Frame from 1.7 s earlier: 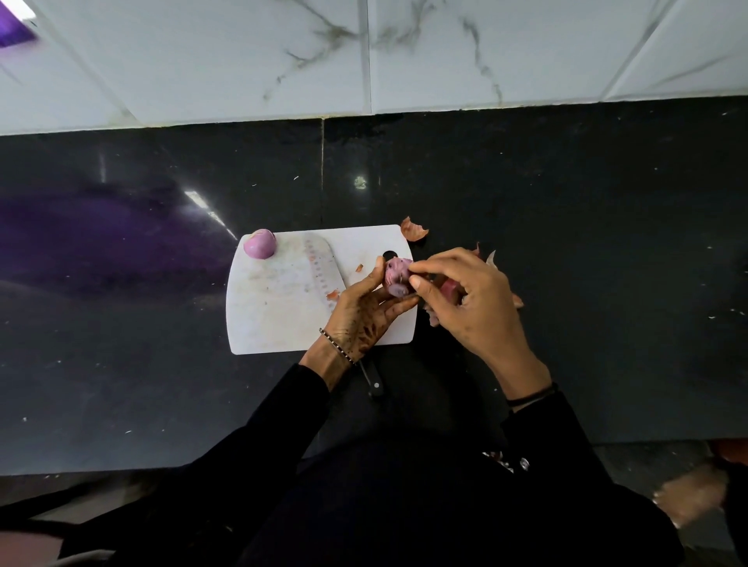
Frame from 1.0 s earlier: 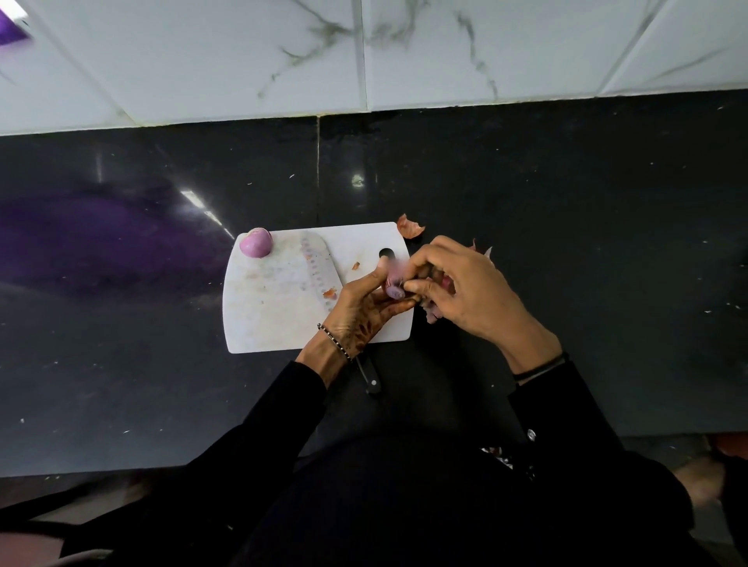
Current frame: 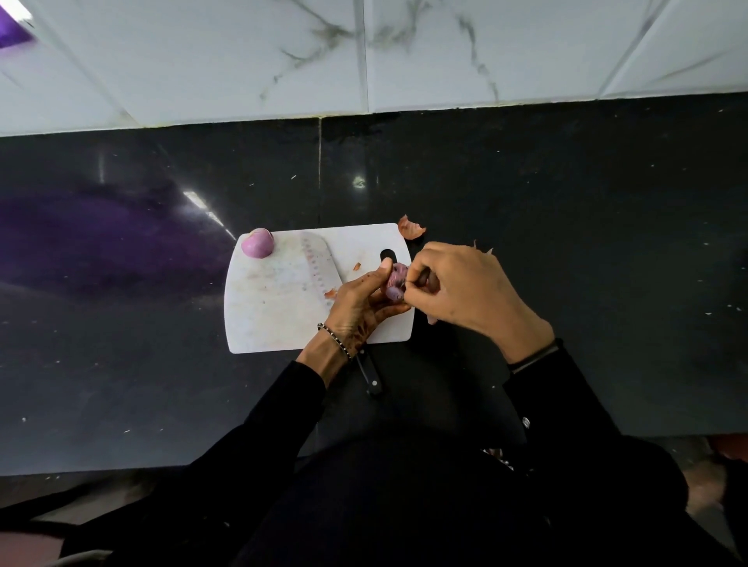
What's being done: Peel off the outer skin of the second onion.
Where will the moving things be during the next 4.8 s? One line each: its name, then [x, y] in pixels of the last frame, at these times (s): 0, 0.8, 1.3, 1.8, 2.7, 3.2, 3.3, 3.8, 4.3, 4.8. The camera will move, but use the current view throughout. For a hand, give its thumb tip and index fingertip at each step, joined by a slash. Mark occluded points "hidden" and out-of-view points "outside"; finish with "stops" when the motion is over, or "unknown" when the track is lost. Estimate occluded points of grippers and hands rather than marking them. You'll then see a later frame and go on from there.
small red onion: [397, 282] [396, 273] [402, 271] [405, 282] [402, 272] [400, 265] [399, 266] [395, 262] [409, 266] [411, 267]
left hand: [392, 263]/[407, 276] [385, 260]/[402, 262] [402, 271]/[407, 258] [403, 287]/[408, 269] [395, 277]/[405, 270] [393, 266]/[404, 260] [392, 266]/[406, 261] [377, 248]/[396, 259] [392, 255]/[410, 260] [396, 253]/[418, 262]
right hand: [399, 284]/[411, 280] [422, 267]/[420, 259] [398, 294]/[414, 263] [395, 303]/[415, 278] [395, 295]/[413, 287] [409, 269]/[408, 256] [408, 265]/[409, 259] [429, 287]/[429, 285] [462, 273]/[458, 263] [407, 282]/[420, 259]

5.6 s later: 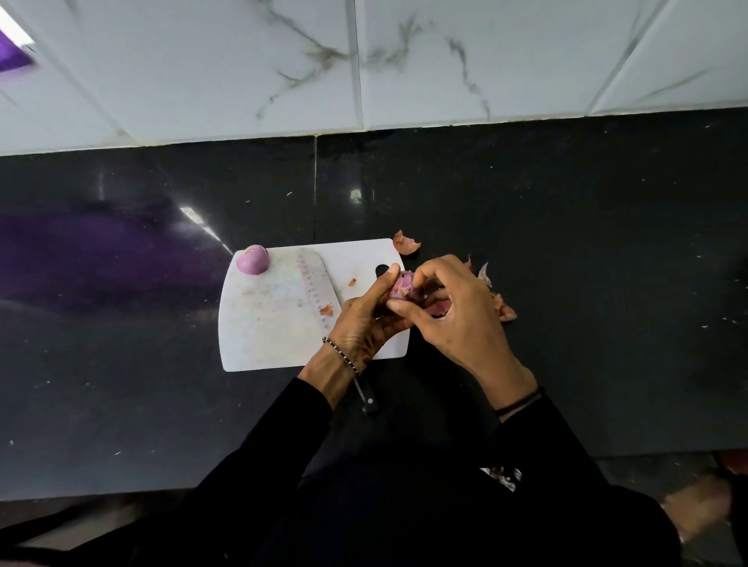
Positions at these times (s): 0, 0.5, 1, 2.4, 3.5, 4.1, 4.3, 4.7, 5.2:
left hand: [402, 269]/[414, 287] [396, 270]/[412, 283] [391, 266]/[407, 280] [404, 269]/[418, 287] [413, 272]/[417, 294] [402, 271]/[408, 303] [397, 271]/[403, 292] [386, 262]/[401, 285] [397, 263]/[409, 271]
right hand: [394, 302]/[414, 286] [390, 300]/[410, 299] [394, 294]/[404, 266] [439, 282]/[438, 277] [394, 313]/[422, 299] [409, 297]/[413, 295] [406, 299]/[413, 300] [404, 296]/[408, 292] [432, 281]/[433, 282]

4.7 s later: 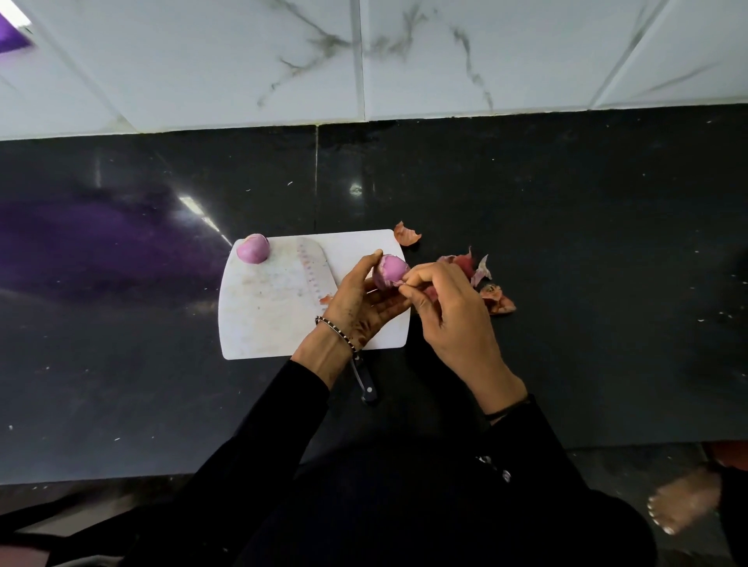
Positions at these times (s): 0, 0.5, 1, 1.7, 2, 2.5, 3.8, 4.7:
small red onion: [392, 272] [403, 268] [413, 275] [421, 281] [419, 284] [417, 286] [420, 289] [411, 282]
left hand: [387, 252]/[402, 275] [399, 252]/[410, 261] [402, 266]/[421, 276] [418, 278]/[429, 274] [415, 283]/[425, 273] [417, 291]/[422, 274] [415, 273]/[429, 288] [397, 263]/[425, 290]
right hand: [406, 286]/[409, 282] [433, 270]/[434, 272] [485, 271]/[483, 273] [445, 265]/[447, 270] [446, 274]/[446, 272] [441, 282]/[443, 276] [440, 290]/[444, 292] [474, 282]/[475, 276]

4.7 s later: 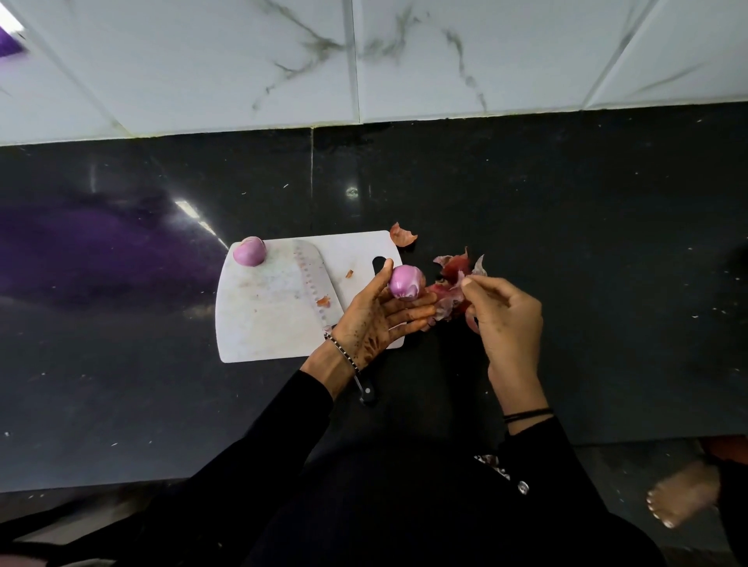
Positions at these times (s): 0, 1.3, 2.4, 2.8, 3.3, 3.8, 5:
left hand: [393, 264]/[421, 290] [417, 286]/[419, 273] [415, 307]/[416, 278] [413, 308]/[416, 283] [410, 303]/[408, 280] [406, 287]/[415, 290] [401, 282]/[413, 279]
right hand: [469, 281]/[470, 275] [444, 275]/[442, 269] [434, 292]/[437, 276] [439, 287]/[439, 280] [426, 288]/[428, 283] [432, 285]/[435, 284] [449, 282]/[456, 280]

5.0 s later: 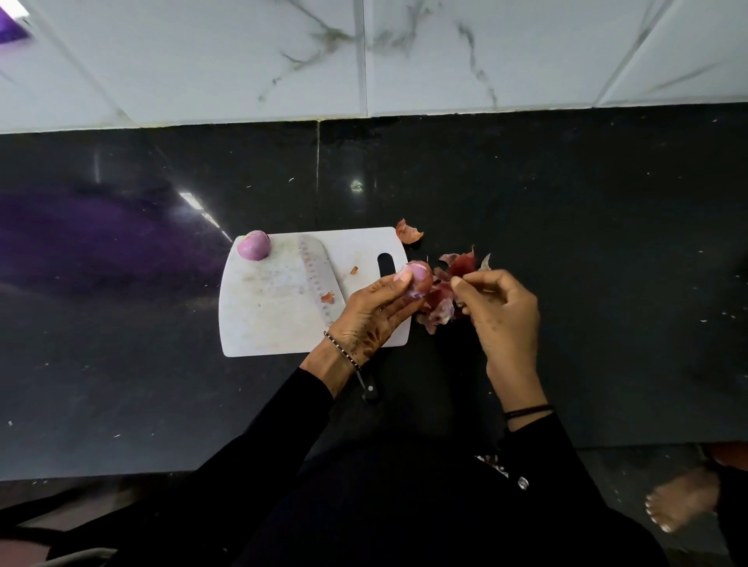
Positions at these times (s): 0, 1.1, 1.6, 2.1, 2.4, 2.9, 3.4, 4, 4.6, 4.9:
small red onion: [416, 278] [420, 279] [416, 280] [421, 289] [427, 293] [424, 289] [426, 288] [418, 274] [417, 284] [417, 289]
left hand: [407, 280]/[419, 277] [406, 272]/[421, 280] [418, 287]/[422, 267] [429, 305]/[416, 270] [429, 308]/[422, 275] [426, 305]/[422, 273] [416, 293]/[428, 276] [408, 268]/[425, 274] [408, 277]/[423, 263] [414, 281]/[426, 270]
right hand: [456, 281]/[463, 279] [462, 278]/[460, 273] [442, 275]/[440, 265] [446, 288]/[444, 281] [464, 280]/[466, 278] [443, 276]/[446, 265] [467, 284]/[465, 275] [441, 274]/[441, 266] [437, 282]/[437, 262] [433, 289]/[437, 271]

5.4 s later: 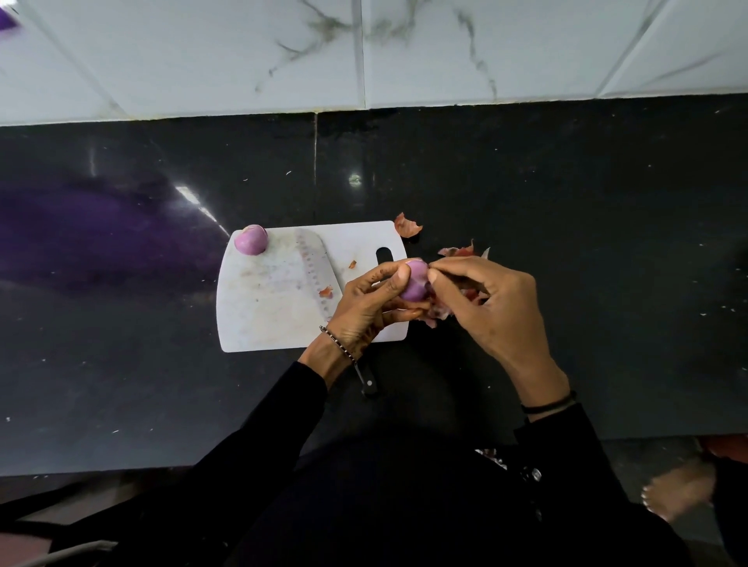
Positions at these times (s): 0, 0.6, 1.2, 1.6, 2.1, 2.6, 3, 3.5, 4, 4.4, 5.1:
right hand: [437, 276]/[435, 261] [434, 275]/[432, 268] [421, 284]/[429, 284] [437, 279]/[442, 274] [420, 286]/[419, 280] [417, 287]/[434, 282] [431, 274]/[431, 270] [438, 265]/[440, 265] [424, 273]/[428, 274] [426, 276]/[428, 277] [450, 268]/[444, 260]

